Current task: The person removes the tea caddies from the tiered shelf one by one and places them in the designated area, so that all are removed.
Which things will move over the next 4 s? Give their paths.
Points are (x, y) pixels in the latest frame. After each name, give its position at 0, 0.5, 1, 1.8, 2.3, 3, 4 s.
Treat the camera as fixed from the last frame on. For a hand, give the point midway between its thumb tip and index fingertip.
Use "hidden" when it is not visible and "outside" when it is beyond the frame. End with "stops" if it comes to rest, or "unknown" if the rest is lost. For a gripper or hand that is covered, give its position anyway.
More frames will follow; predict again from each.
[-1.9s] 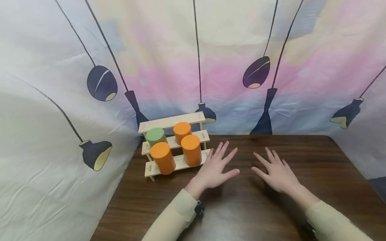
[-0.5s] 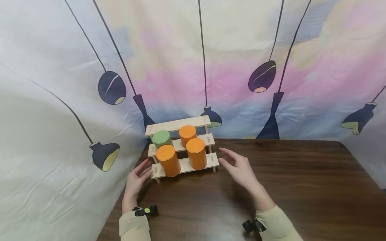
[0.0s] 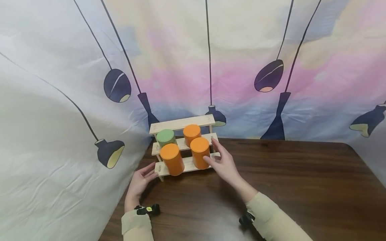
tall orange tea caddy: (201, 153) (200, 153) (200, 153) (205, 154) (217, 155) (243, 158) (243, 148)
right hand: (202, 148) (193, 148) (193, 151) (197, 152) (209, 152) (238, 154) (238, 145)

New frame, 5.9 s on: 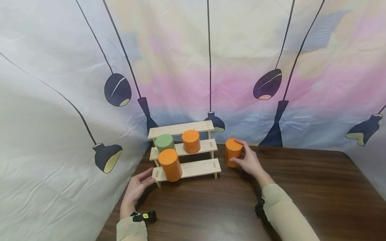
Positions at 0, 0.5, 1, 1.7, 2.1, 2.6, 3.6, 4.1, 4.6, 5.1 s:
right hand: (228, 150) (230, 149) (236, 148) (221, 149) (201, 157) (182, 160) (169, 163) (164, 164) stops

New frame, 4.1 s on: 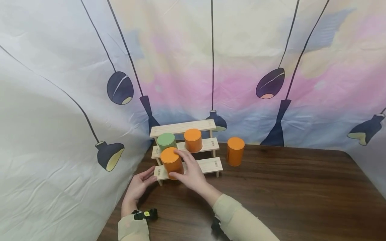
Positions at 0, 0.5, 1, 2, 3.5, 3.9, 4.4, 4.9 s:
tall orange tea caddy: (172, 163) (172, 164) (172, 164) (172, 164) (203, 162) (229, 164) (251, 164) (257, 162)
right hand: (166, 162) (166, 162) (166, 163) (166, 163) (200, 161) (228, 163) (251, 162) (256, 161)

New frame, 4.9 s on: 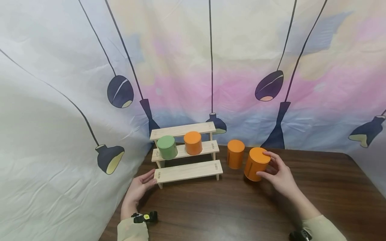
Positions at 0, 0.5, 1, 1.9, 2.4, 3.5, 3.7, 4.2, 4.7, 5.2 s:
tall orange tea caddy: (257, 165) (259, 164) (258, 160) stops
right hand: (256, 163) (258, 163) (257, 157) (257, 154) (257, 155) (257, 155) (257, 155) (260, 154) (265, 153) (270, 146)

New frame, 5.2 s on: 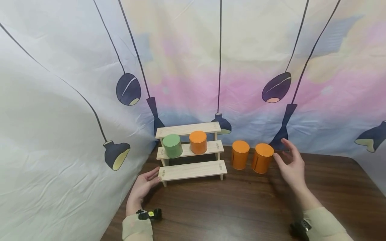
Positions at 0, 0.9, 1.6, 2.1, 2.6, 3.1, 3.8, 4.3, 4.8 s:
right hand: (275, 147) (211, 150) (194, 142) (192, 145) (193, 144) (193, 144) (193, 144) (193, 145) (195, 146)

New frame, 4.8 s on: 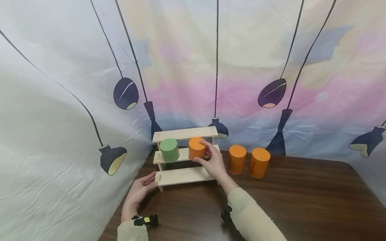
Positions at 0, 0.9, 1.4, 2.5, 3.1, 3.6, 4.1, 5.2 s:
short orange tea caddy: (197, 149) (205, 153) (221, 158) (256, 175) (279, 177) (283, 174) (280, 172) (281, 171)
right hand: (192, 150) (202, 155) (219, 160) (255, 178) (278, 179) (280, 177) (277, 174) (279, 173)

